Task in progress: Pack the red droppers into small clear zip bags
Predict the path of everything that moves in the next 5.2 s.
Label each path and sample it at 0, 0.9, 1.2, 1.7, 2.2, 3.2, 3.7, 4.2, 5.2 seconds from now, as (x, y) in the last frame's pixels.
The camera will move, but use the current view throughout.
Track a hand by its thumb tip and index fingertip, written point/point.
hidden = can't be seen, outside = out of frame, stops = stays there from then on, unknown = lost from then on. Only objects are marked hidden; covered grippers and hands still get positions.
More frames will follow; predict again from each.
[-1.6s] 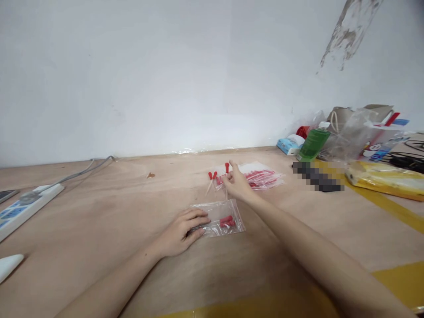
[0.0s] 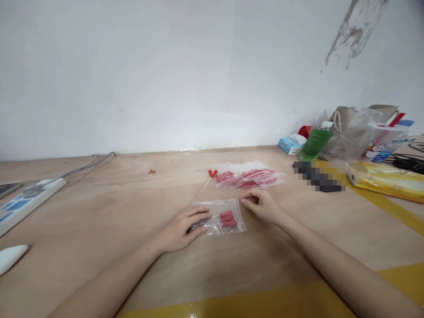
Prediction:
red-bulb dropper: (210, 180) (239, 174) (256, 195) (248, 202) (232, 206) (222, 209) (217, 210) (217, 210) hidden
red-bulb dropper: (212, 178) (212, 178) (212, 178) (212, 178) (212, 178) (212, 177) (233, 175) (255, 192) (227, 208)
left hand: (205, 229)/(214, 216) (204, 229)/(214, 216) (205, 228)/(214, 216) (204, 228)/(213, 216) (205, 227)/(212, 210) (203, 229)/(213, 216) (203, 228)/(208, 219) (203, 229)/(209, 212) (204, 229)/(210, 207)
right hand: (243, 201)/(241, 203) (239, 163)/(242, 158) (267, 179)/(271, 180) (255, 193)/(258, 193) (242, 203)/(248, 202) (209, 178)/(211, 174) (233, 168)/(238, 155) (256, 185)/(264, 181) (235, 208)/(236, 205)

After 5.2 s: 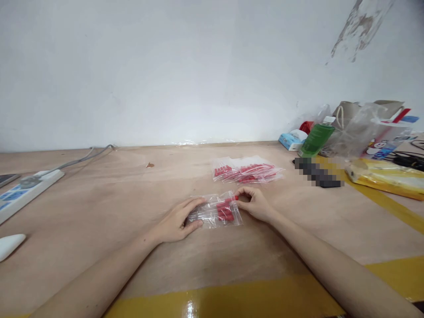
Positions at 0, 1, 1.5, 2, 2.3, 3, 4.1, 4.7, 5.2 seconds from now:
clear zip bag of red droppers: (215, 210) (213, 210) (204, 201) (205, 193) (203, 190) (205, 190) (204, 191) stops
red-bulb dropper: (225, 201) (213, 203) hidden hidden hidden hidden hidden hidden hidden
left hand: (201, 221)/(208, 201) (201, 221)/(210, 207) (184, 196)/(190, 188) (197, 207)/(204, 193) (195, 209)/(200, 199) (191, 204)/(197, 204) (194, 207)/(201, 203) stops
right hand: (233, 201)/(234, 198) (225, 194)/(234, 205) (232, 209)/(226, 203) (223, 203)/(219, 203) (219, 197)/(217, 200) (225, 194)/(222, 198) (213, 199)/(213, 203) (202, 200)/(202, 202) (203, 200)/(204, 203)

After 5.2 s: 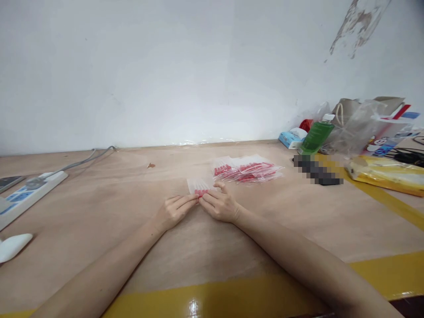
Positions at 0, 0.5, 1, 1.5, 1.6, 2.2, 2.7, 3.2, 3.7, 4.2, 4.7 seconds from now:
clear zip bag of red droppers: (201, 188) (200, 189) (197, 188) (196, 187) (197, 187) (179, 181) (152, 181) stops
clear zip bag of red droppers: (223, 168) (223, 168) (223, 168) (223, 168) (223, 168) (223, 169) (205, 176) (202, 182) stops
left hand: (192, 204)/(200, 201) (188, 201)/(194, 201) (193, 200)/(196, 198) (182, 199)/(192, 199) (182, 200)/(192, 199) (186, 193)/(189, 185) (190, 196)/(192, 181) (199, 199)/(204, 193) (193, 198)/(198, 196) stops
right hand: (203, 199)/(203, 202) (218, 193)/(217, 195) (214, 193)/(217, 196) (212, 195)/(216, 196) (211, 195)/(216, 196) (222, 177)/(220, 166) (203, 195)/(200, 182) (218, 191)/(215, 192) (222, 188)/(220, 189) (207, 194)/(206, 194) (202, 194)/(202, 197)

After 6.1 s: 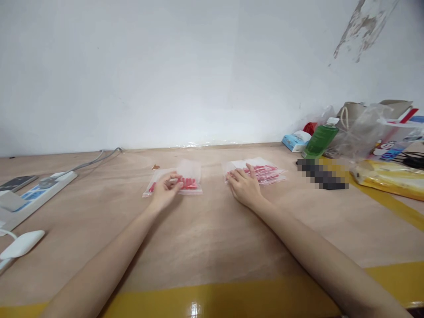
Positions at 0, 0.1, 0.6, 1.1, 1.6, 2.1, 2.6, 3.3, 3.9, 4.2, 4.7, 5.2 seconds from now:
clear zip bag of red droppers: (188, 178) (176, 175) (165, 179) (164, 179) (164, 179) (164, 179) (164, 179) (164, 179) hidden hidden hidden hidden
clear zip bag of red droppers: (234, 172) (234, 173) (216, 180) (209, 182) (209, 181) (207, 182) (207, 182) (208, 182) (179, 174) (161, 178) (150, 181) (150, 180)
clear zip bag of red droppers: hidden hidden (239, 169) (239, 169) (239, 169) (239, 169) (239, 169) (239, 169) (238, 169) (236, 171) (205, 179) (207, 179)
left hand: (184, 182)/(182, 178) (173, 178)/(171, 176) (178, 185)/(178, 182) (202, 198)/(205, 194) (197, 194)/(200, 193) (197, 192)/(200, 192) (197, 192)/(202, 193) (197, 194)/(199, 195) (167, 181)/(172, 181) (173, 189)/(173, 178) (181, 190)/(183, 185) (201, 192)/(204, 190)
right hand: (231, 182)/(226, 179) (233, 179)/(228, 176) (215, 187)/(208, 186) (226, 192)/(222, 191) (224, 189)/(225, 190) (212, 190)/(210, 190) (205, 190)/(206, 193) (219, 188)/(223, 189) (239, 184)/(235, 175) (236, 180)/(230, 178) (202, 193)/(199, 181) (226, 185)/(223, 185)

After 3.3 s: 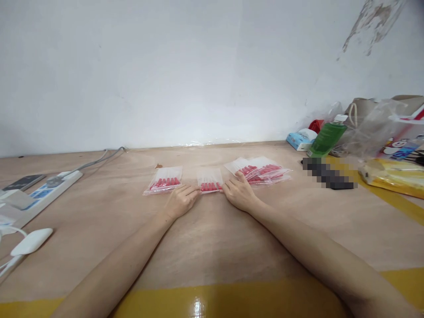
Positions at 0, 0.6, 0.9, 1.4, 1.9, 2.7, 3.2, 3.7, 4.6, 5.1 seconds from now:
clear zip bag of red droppers: (211, 181) (182, 173) (163, 177) (153, 180) stops
clear zip bag of red droppers: (242, 168) (241, 168) (239, 170) (208, 179) (210, 178) (213, 178) (212, 180) (212, 180) (205, 178) (179, 177)
left hand: (200, 193)/(201, 194) (170, 181)/(175, 180) (175, 188)/(175, 177) (184, 189)/(186, 185) (204, 191)/(207, 189) (201, 189)/(204, 190) (203, 191)/(205, 192) (201, 191)/(204, 191) (197, 187)/(204, 182) (178, 188)/(178, 179)
right hand: (221, 187)/(226, 188) (242, 183)/(238, 174) (239, 179)/(233, 177) (204, 192)/(202, 180) (228, 184)/(226, 185) (231, 183)/(230, 186) (210, 190)/(211, 192) (210, 187)/(211, 189) (233, 191)/(234, 182) (261, 170)/(253, 173)

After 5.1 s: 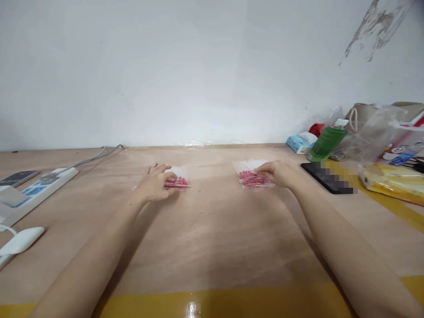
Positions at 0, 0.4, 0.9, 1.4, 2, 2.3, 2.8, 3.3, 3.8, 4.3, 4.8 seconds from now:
clear zip bag of red droppers: (261, 170) (218, 181) (216, 181) (215, 180) (214, 181) (214, 180) (213, 180) (213, 180) (214, 181) (213, 182) (189, 177)
left hand: (176, 188)/(177, 179) (207, 195)/(209, 183) (205, 195)/(208, 197) (206, 192)/(208, 192) (205, 193)/(207, 192) (204, 190)/(206, 192) (203, 191)/(206, 192) (203, 191)/(206, 192) (203, 192)/(205, 193) (207, 193)/(210, 193) (183, 184)/(186, 185)
right hand: (261, 172)/(253, 175) (213, 188)/(207, 188) (231, 193)/(229, 193) (231, 192)/(228, 187) (234, 186)/(232, 191) (234, 185)/(234, 190) (208, 189)/(209, 193) (210, 189)/(211, 191) (232, 187)/(230, 189) (229, 191)/(229, 192) (242, 184)/(245, 174)

